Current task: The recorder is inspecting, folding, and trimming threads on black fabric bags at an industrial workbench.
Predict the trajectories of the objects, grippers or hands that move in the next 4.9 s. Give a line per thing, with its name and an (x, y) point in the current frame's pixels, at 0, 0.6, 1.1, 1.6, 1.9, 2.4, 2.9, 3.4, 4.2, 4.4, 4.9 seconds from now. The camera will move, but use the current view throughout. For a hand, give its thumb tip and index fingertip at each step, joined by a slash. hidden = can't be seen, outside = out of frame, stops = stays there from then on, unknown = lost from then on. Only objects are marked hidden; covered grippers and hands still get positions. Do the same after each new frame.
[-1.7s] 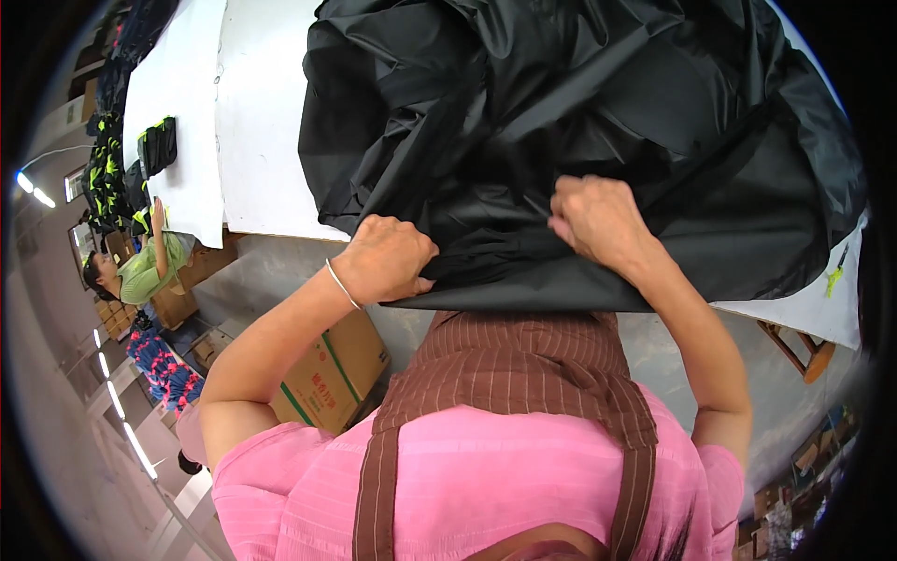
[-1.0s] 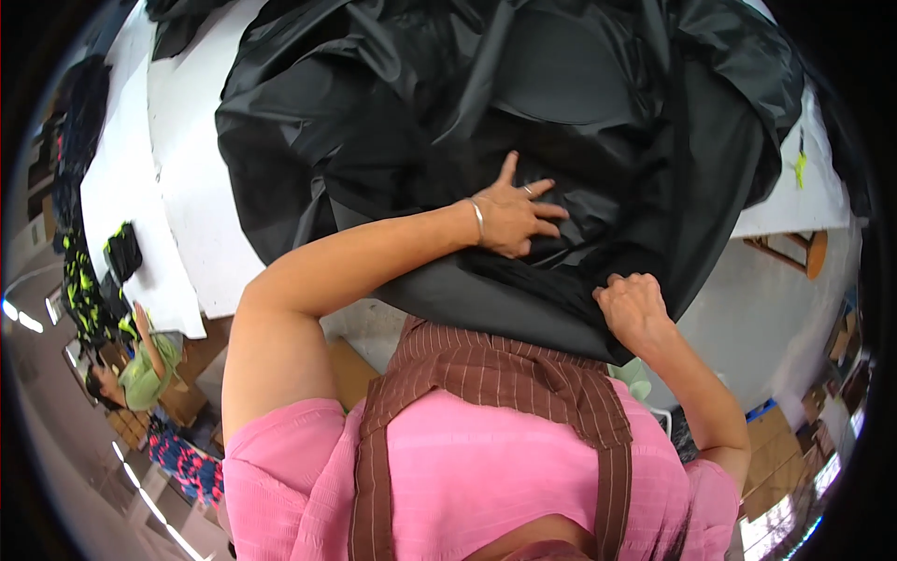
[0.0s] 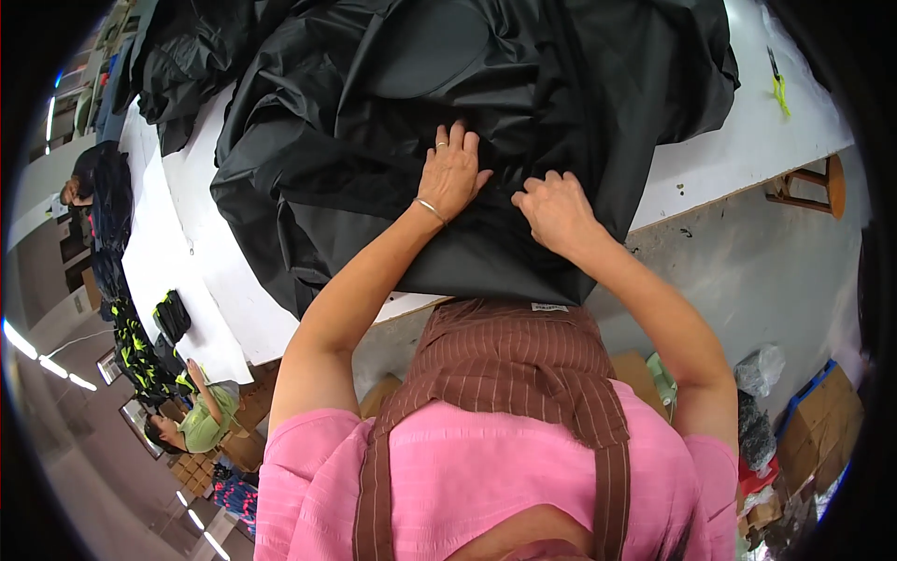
large black fabric bag with red tag: (462, 126) (464, 134) (455, 136) (453, 154) (456, 160) (456, 151) (452, 162) (455, 162) (454, 158) (447, 167) (453, 174)
small dark navy wiping cloth: hidden hidden hidden hidden hidden hidden (558, 221) (552, 188) (555, 170) (558, 166) hidden
left hand: (485, 172)/(469, 135) (469, 180)/(466, 165) (452, 142)/(445, 147) (453, 128)/(444, 132) (457, 144)/(443, 143) (510, 175)/(514, 163) (521, 222)/(537, 193) (522, 220)/(543, 197) (505, 234)/(524, 215) (476, 274)/(475, 254) (485, 285)/(477, 262)
right hand: (534, 205)/(527, 201) (513, 241)/(527, 246) (518, 228)/(522, 234) (510, 193)/(525, 202) (532, 230)/(560, 248) (539, 230)/(554, 243) (528, 214)/(547, 210) (550, 191)/(551, 173) (551, 169)/(553, 157) (551, 167)/(557, 154) (510, 268)/(502, 266)

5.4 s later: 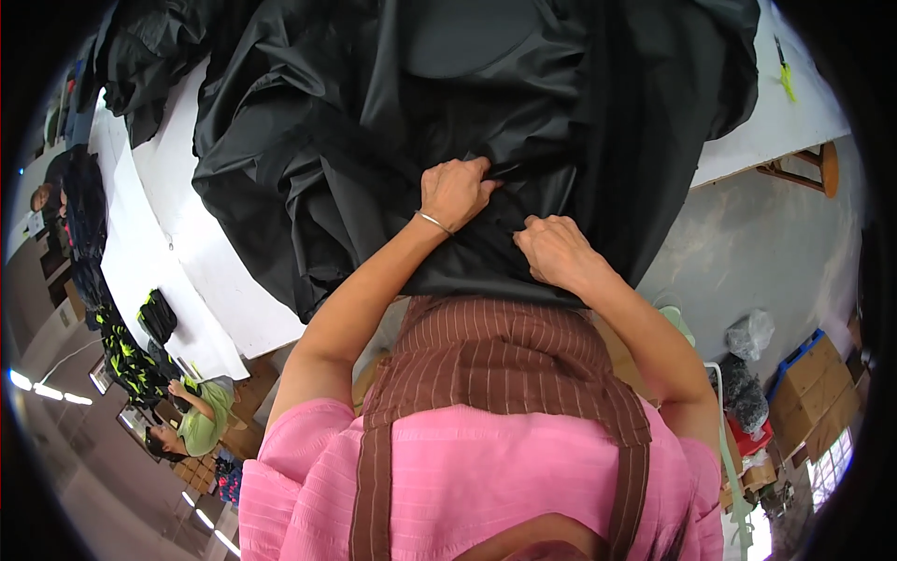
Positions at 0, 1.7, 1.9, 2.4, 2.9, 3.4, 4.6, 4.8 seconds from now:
large black fabric bag with red tag: (462, 140) (524, 99) (523, 96) (514, 104) (513, 107) (501, 106) stops
small dark navy wiping cloth: hidden hidden hidden hidden (627, 166) (610, 172) (691, 145) (712, 135)
left hand: (496, 183)/(475, 178) (610, 116)/(602, 110) (607, 119)/(593, 111) (588, 188)/(616, 171) (572, 188)/(615, 148) (579, 189)/(622, 138) (587, 175)/(610, 171) (590, 181)/(604, 180)
right hand: (532, 245)/(526, 241) (642, 166)/(642, 163) (670, 215)/(660, 210) (646, 241)/(640, 236) (620, 161)/(625, 147) (603, 176)/(607, 166) (688, 146)/(688, 137) (710, 131)/(716, 118)

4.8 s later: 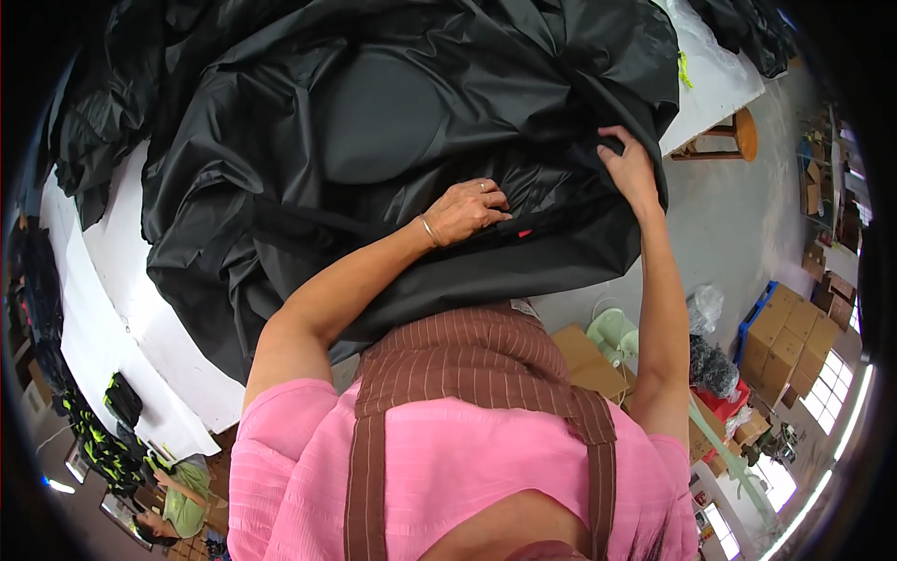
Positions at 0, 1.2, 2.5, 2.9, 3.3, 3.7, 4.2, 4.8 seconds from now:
large black fabric bag with red tag: (409, 161) (438, 154) (426, 155) (433, 155) stops
small dark navy wiping cloth: (605, 149) (583, 186) (622, 159) (610, 167) (611, 168) (612, 172) (609, 185) (599, 125)
left hand: (494, 220)/(507, 217) (550, 205)/(559, 144) (557, 182)/(562, 150) (591, 159)/(589, 113) (594, 162)/(597, 123) (586, 172)/(590, 157) (591, 164)/(586, 122) (579, 162)/(580, 119)
right hand: (603, 146)/(608, 132) (601, 193)/(578, 183) (638, 150)/(624, 108) (616, 147)/(615, 146) (626, 154)/(612, 147) (627, 164)/(608, 151) (614, 172)/(609, 167) (590, 133)/(588, 117)

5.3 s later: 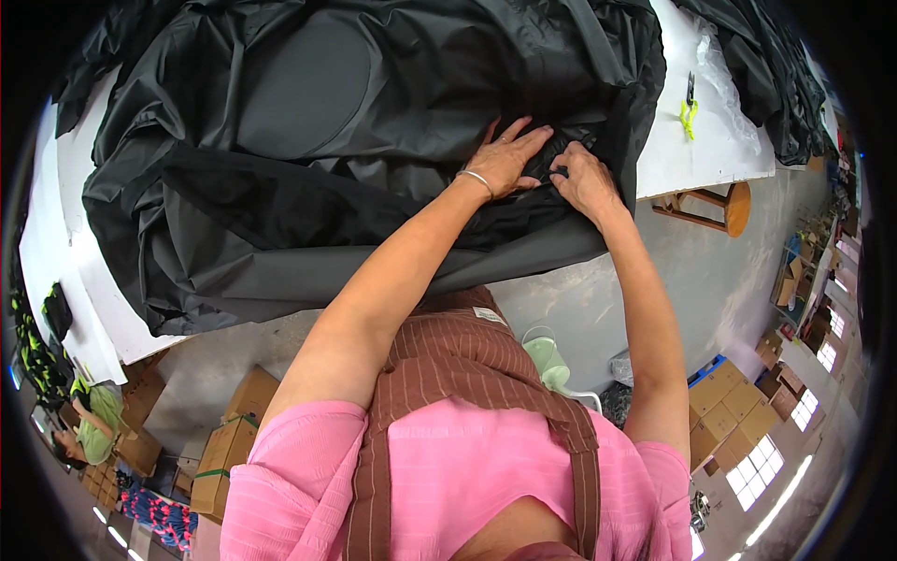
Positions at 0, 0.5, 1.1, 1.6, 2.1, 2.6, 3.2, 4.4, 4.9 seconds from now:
large black fabric bag with red tag: (376, 140) (374, 143) (372, 142) (369, 138) (365, 123) (372, 90) (373, 87) (367, 105) (373, 109)
small dark navy wiping cloth: (562, 168) (549, 168) (546, 172) (537, 181) (579, 137) (611, 145) (604, 128) (577, 142) (627, 161)
left hand: (534, 188)/(550, 131) (527, 195)/(549, 134) (531, 195)/(549, 131) (524, 193)/(548, 133) (516, 183)/(548, 164) (577, 91)/(597, 78) (566, 88)/(556, 98) (544, 106)/(546, 105) (559, 108)/(553, 100)
right hand: (555, 175)/(557, 166) (547, 174)/(546, 163) (548, 170)/(547, 168) (547, 172)/(548, 171) (586, 130)/(587, 113) (614, 126)/(607, 116) (605, 120)/(607, 97) (576, 133)/(581, 123) (650, 144)/(641, 126)

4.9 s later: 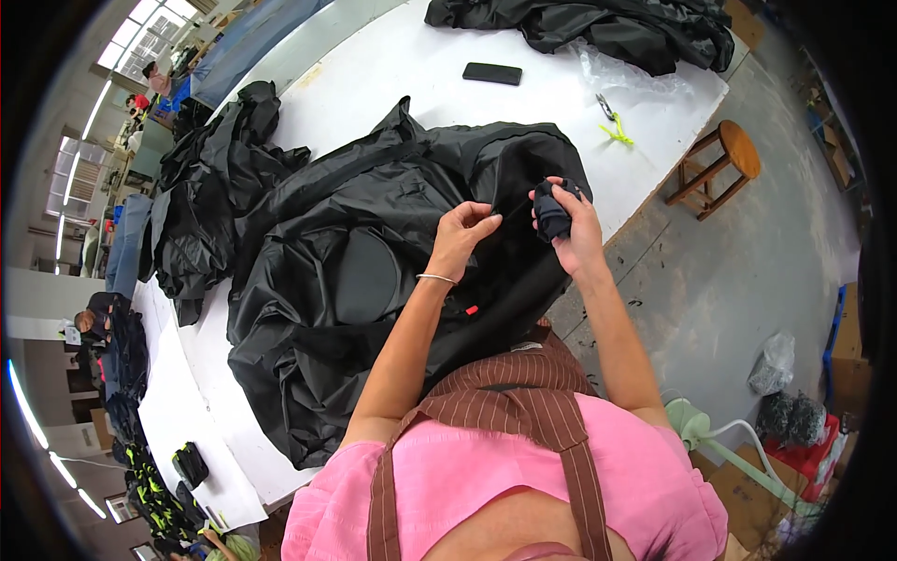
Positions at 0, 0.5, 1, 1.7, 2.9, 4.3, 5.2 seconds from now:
small dark navy wiping cloth: (552, 210) (521, 231) (530, 235) (545, 222) (528, 230) (556, 256) (528, 236)
left hand: (494, 214)/(493, 211) (488, 209)/(497, 217) (472, 205)/(479, 214) (507, 243)/(495, 227) (504, 222)/(501, 234) (500, 256)/(495, 244) (504, 237)/(496, 233)
right hand: (554, 188)/(544, 182) (506, 217)/(517, 213) (518, 233)/(518, 211) (538, 216)/(538, 205) (516, 224)/(520, 207) (543, 242)/(545, 240) (514, 232)/(526, 224)

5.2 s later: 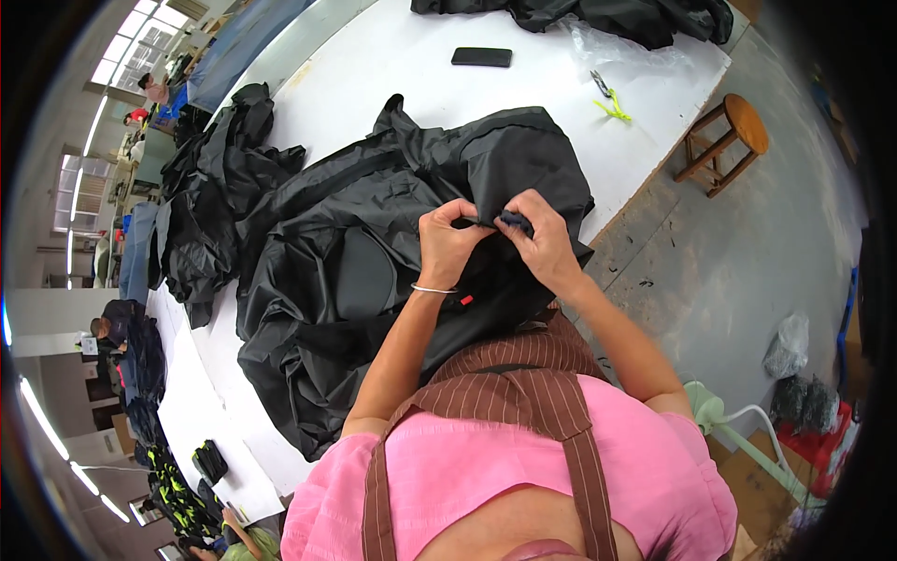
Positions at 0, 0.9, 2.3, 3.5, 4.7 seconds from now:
large black fabric bag with red tag: (399, 266) (416, 245) (398, 257) (400, 254) (407, 261)
small dark navy wiping cloth: (516, 224) (564, 189) (633, 72) (587, 56) (605, 38)
left hand: (493, 226)/(484, 222) (503, 202)/(492, 205) (471, 276)/(471, 273) (478, 268)/(477, 266) (507, 225)/(496, 221)
right hand: (501, 221)/(513, 212) (552, 175)/(546, 166) (625, 71)/(621, 63) (581, 54)/(580, 52) (564, 71)/(544, 57)

